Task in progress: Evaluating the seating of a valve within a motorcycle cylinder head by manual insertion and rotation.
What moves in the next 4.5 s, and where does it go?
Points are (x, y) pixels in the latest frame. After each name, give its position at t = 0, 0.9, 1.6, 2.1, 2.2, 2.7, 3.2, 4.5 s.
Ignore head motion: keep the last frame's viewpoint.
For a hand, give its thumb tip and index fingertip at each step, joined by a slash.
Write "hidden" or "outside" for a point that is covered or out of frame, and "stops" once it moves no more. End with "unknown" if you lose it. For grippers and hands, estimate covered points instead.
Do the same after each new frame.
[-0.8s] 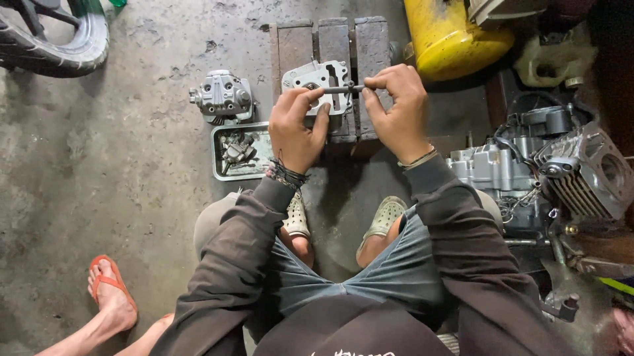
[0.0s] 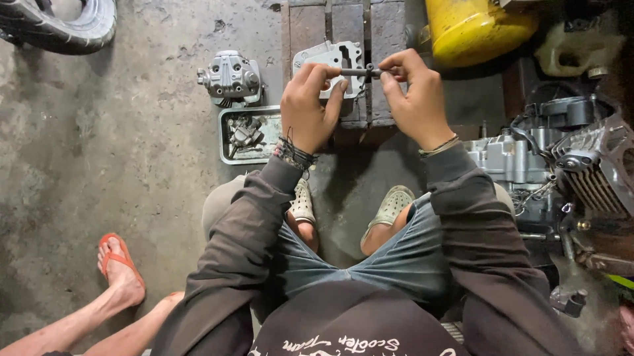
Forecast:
left hand: (344, 79)/(339, 77) (343, 73)/(347, 65) (343, 72)/(347, 64) (343, 73)/(347, 64) (343, 73)/(347, 64) (344, 73)/(348, 66) (346, 71)/(350, 63) (358, 95)/(354, 54)
right hand: (385, 74)/(383, 69) (382, 75)/(372, 69) (383, 74)/(373, 69) (383, 74)/(372, 69) (383, 74)/(373, 69) (381, 78)/(370, 71) (386, 79)/(372, 68) (379, 82)/(379, 67)

